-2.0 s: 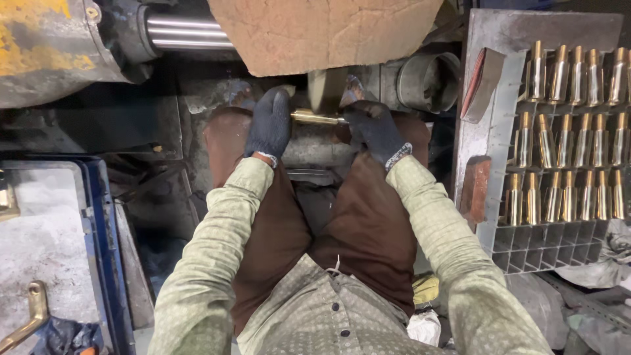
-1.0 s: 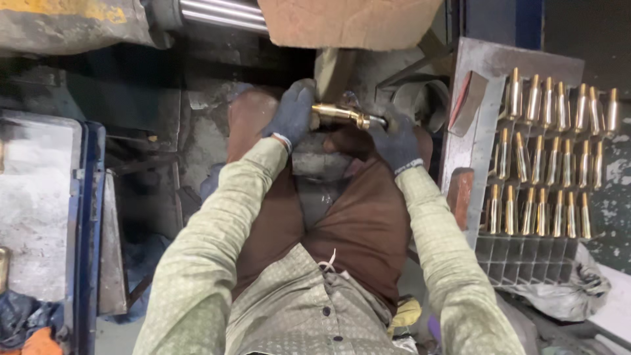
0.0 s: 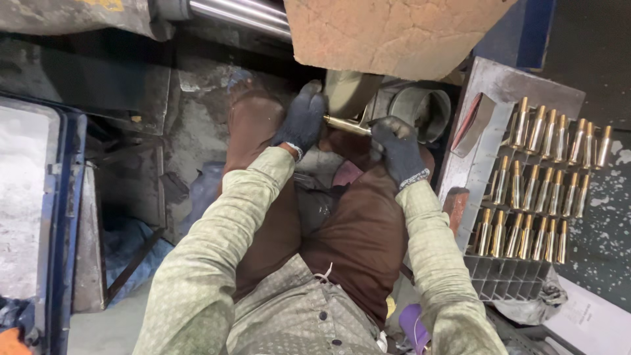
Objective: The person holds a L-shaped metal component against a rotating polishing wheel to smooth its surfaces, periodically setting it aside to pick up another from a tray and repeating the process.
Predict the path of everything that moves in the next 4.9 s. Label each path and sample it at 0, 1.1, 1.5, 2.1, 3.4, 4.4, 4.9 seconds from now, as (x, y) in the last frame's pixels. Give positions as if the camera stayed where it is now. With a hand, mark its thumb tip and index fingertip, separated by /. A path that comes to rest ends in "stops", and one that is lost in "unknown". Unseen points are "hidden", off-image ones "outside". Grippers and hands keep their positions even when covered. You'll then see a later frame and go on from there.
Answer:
L-shaped brass handle: (346, 125) (348, 123) (344, 124) (354, 129) (342, 112) (344, 128) (359, 169)
short steel rod: hidden hidden hidden hidden (384, 127) (368, 134) (371, 203)
left hand: (319, 94)/(322, 84) (316, 98)/(322, 93) (313, 96)/(317, 88) (318, 95)/(324, 90) (319, 85)/(329, 80) (314, 89)/(324, 91) (368, 111)/(382, 97)
right hand: (376, 127)/(375, 132) (378, 121)/(378, 128) (375, 121)/(376, 126) (381, 118)/(380, 127) (375, 131)/(376, 120) (380, 125)/(367, 131) (372, 208)/(373, 196)

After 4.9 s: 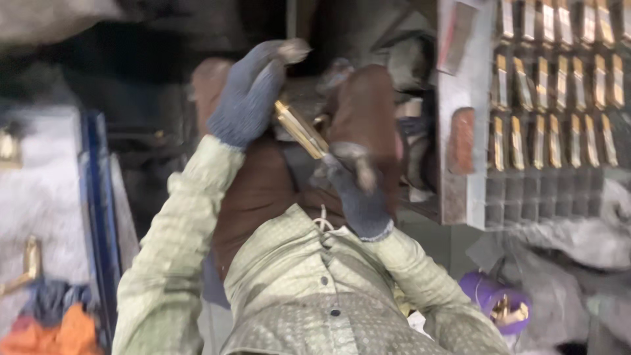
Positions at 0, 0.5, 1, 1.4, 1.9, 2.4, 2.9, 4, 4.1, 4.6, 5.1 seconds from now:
L-shaped brass handle: (301, 130) (492, 143) (534, 205) (515, 207) (509, 204) (500, 206) stops
short steel rod: (331, 161) (446, 208) (518, 238) (505, 237) (501, 234) (501, 238) (502, 238) (470, 187) hidden hidden hidden
left hand: (276, 68)/(292, 49) (328, 91)/(327, 81) (317, 114)/(310, 96) (318, 114)/(311, 97) (318, 115)/(309, 102) (321, 114)/(314, 103) (321, 115)/(314, 103) (319, 119)/(313, 108) (319, 120)/(314, 111) stops
right hand: (332, 165)/(333, 154) (495, 193)/(493, 186) (532, 246)/(525, 238) (516, 242)/(510, 238) (513, 237)/(503, 233) (512, 243)/(510, 240) (517, 244)/(513, 244) (456, 186)/(475, 183) (450, 180)/(469, 175) (447, 154)/(474, 154) (445, 149)/(476, 148)

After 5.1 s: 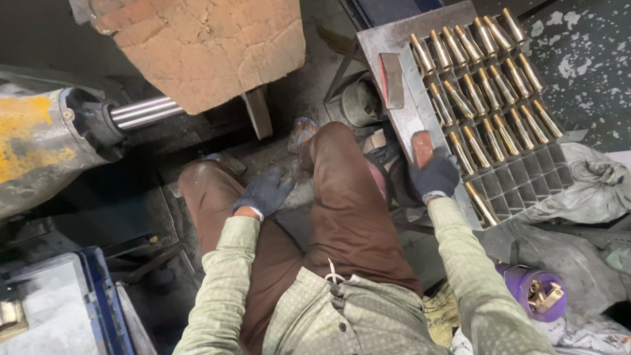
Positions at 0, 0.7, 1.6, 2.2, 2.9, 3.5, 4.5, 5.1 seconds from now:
reddish-brown polishing compound bar: (424, 154) (272, 173) (409, 128) (436, 148) (412, 152) (383, 156) stops
L-shaped brass handle: hidden hidden hidden outside outside (252, 189) (272, 149) (294, 200)
left hand: (292, 182)/(284, 176) (253, 161)/(262, 167) (276, 172)/(276, 171) (166, 271)/(151, 259) outside (266, 226)/(255, 214) (199, 167)/(249, 155) (242, 201)/(260, 201)
right hand: (410, 165)/(438, 155) (270, 166)/(267, 173) (397, 137)/(418, 130) (381, 127)/(402, 107) (326, 148)/(338, 116) (257, 199)/(251, 182) (256, 167)/(265, 179) (290, 216)/(294, 193)

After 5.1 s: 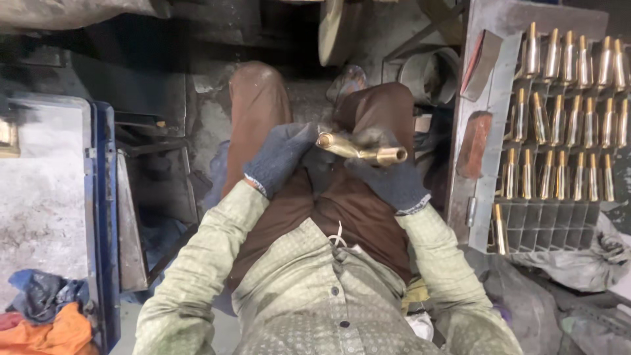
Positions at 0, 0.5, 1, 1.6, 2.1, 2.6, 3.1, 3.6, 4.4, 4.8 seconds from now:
L-shaped brass handle: (359, 152) (355, 98) (352, 95) (348, 95) (347, 92) (336, 86) (342, 144) (337, 135) (345, 122) (344, 120)
left hand: (311, 128)/(323, 137) (315, 83)/(324, 97) (306, 82)/(322, 97) (304, 79)/(319, 97) (306, 76)/(320, 96) (292, 64)/(307, 90) (325, 102)/(335, 111) (317, 94)/(330, 104) (320, 110)/(323, 104) (323, 117)/(324, 111)
right hand: (352, 164)/(365, 144) (367, 108)/(364, 95) (357, 99)/(362, 80) (355, 97)/(352, 96) (355, 91)/(355, 95) (341, 83)/(339, 90) (374, 130)/(351, 139) (358, 124)/(342, 129) (361, 105)/(344, 113) (356, 105)/(338, 110)

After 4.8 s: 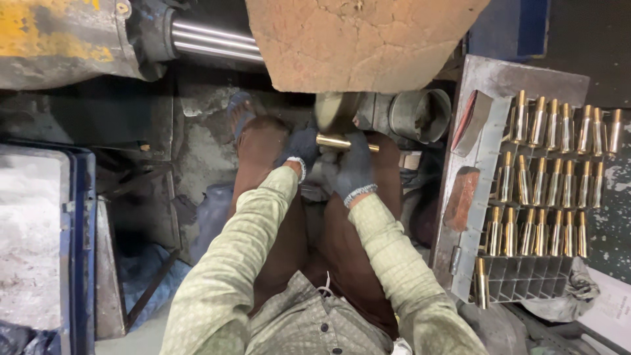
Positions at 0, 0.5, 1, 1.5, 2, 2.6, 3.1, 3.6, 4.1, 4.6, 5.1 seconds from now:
L-shaped brass handle: (336, 142) (330, 184) (338, 172) (333, 167) (331, 152) (321, 131) (349, 210) (346, 196) (324, 146) (336, 170) (333, 156)
left hand: (316, 137)/(317, 130) (319, 149)/(322, 140) (350, 180)/(339, 146) (309, 126)/(314, 111) (296, 114)/(313, 111) (290, 103)/(310, 109) (313, 154)/(332, 136) (302, 132)/(328, 133) (281, 121)/(297, 132) (294, 128)/(319, 135) (293, 123)/(317, 123)
right hand: (351, 131)/(333, 134) (351, 177)/(329, 184) (303, 196)/(309, 181) (297, 186)/(298, 174) (315, 138)/(310, 144) (302, 123)/(297, 120) (314, 219)/(297, 218) (321, 191)/(300, 191) (297, 145)/(302, 130) (312, 195)/(310, 185) (312, 168)/(313, 172)

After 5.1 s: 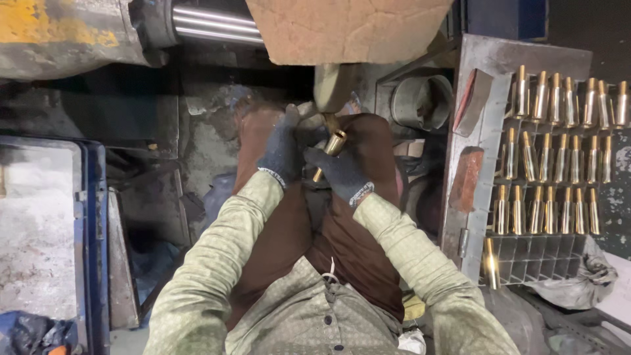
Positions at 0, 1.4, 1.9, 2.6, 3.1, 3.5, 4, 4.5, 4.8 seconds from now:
L-shaped brass handle: (333, 141) (325, 133) (332, 167) (330, 131) (328, 127) (336, 161) (326, 116) (326, 119) (324, 146)
left hand: (290, 109)/(315, 109) (288, 104)/(310, 102) (332, 147)/(343, 139) (311, 131)/(320, 140) (308, 130)/(316, 134) (289, 126)/(313, 129) (270, 114)/(284, 109) (279, 110)/(287, 107) (293, 128)/(312, 131)
right hand: (311, 154)/(313, 158) (310, 149)/(316, 149) (312, 198)/(312, 190) (329, 139)/(337, 128) (326, 150)/(335, 151) (335, 202)/(331, 193) (315, 129)/(317, 129) (320, 133)/(314, 133) (310, 157)/(329, 129)

